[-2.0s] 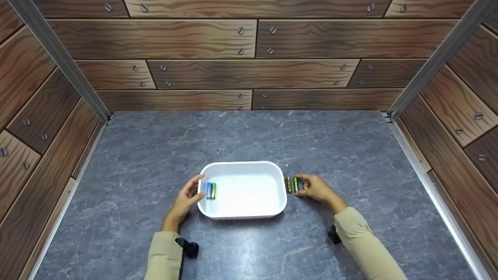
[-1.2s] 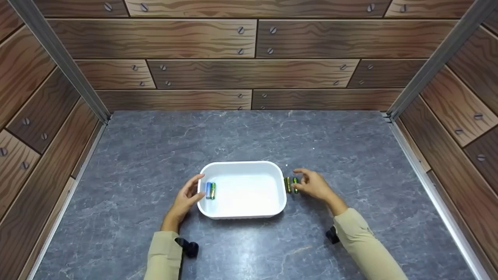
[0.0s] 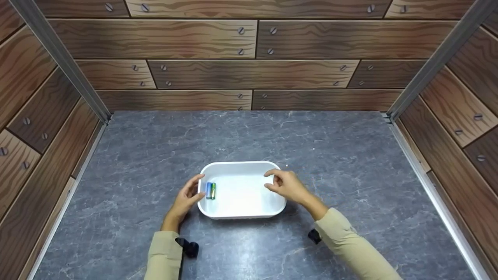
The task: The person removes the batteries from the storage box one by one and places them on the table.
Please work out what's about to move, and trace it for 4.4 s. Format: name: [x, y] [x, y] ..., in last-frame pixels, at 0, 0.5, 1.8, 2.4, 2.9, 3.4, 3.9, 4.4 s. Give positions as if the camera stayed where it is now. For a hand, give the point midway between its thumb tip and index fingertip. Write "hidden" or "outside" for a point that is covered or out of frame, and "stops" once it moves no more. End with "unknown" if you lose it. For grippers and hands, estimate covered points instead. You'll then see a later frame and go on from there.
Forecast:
right hand: [271, 184] [255, 190] [231, 195] [224, 193] stops

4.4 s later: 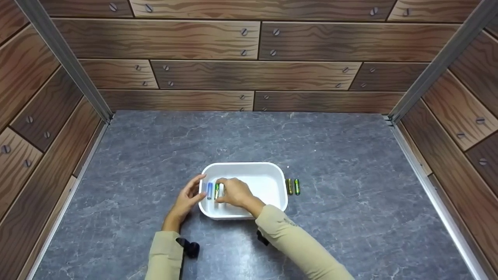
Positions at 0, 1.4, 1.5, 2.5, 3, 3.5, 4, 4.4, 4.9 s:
green battery: [217, 191] [235, 188] [237, 188] [262, 182] [271, 182] [280, 180] [290, 181] [296, 182] [302, 185]
right hand: [225, 194] [242, 192] [244, 192] [266, 186] [276, 186] [285, 184] [294, 185] [300, 186] [306, 189]

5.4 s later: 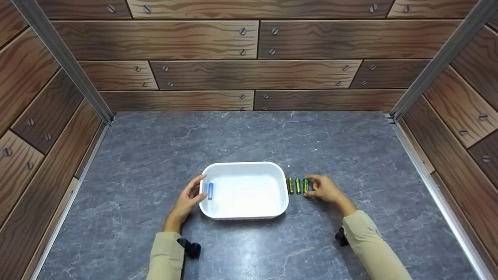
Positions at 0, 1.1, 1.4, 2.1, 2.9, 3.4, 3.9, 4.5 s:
right hand: [310, 189] [309, 185] [305, 183] [289, 188] [262, 195] [248, 198] [236, 197] [227, 195]

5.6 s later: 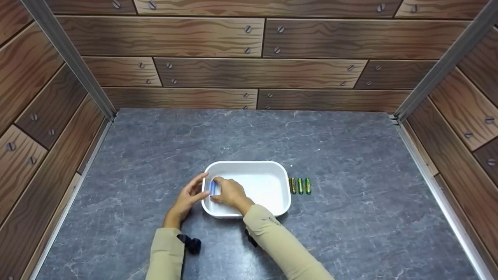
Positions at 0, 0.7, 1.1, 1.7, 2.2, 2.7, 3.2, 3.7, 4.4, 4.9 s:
blue battery: [212, 188] [215, 189] [217, 190] [225, 187] [235, 189] [247, 186] [256, 184] [268, 183] [282, 185] [292, 184]
right hand: [221, 192] [223, 193] [224, 193] [232, 190] [242, 192] [253, 189] [262, 188] [274, 187] [286, 188] [297, 188]

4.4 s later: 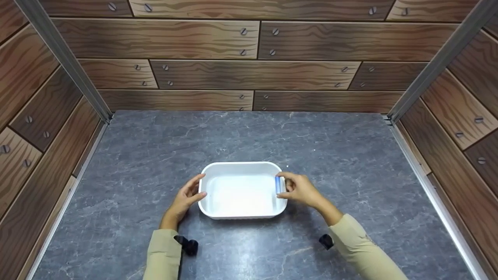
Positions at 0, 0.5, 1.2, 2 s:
blue battery: [278, 185] [288, 184] [301, 186] [309, 185]
right hand: [283, 189] [293, 188] [306, 188] [315, 188]

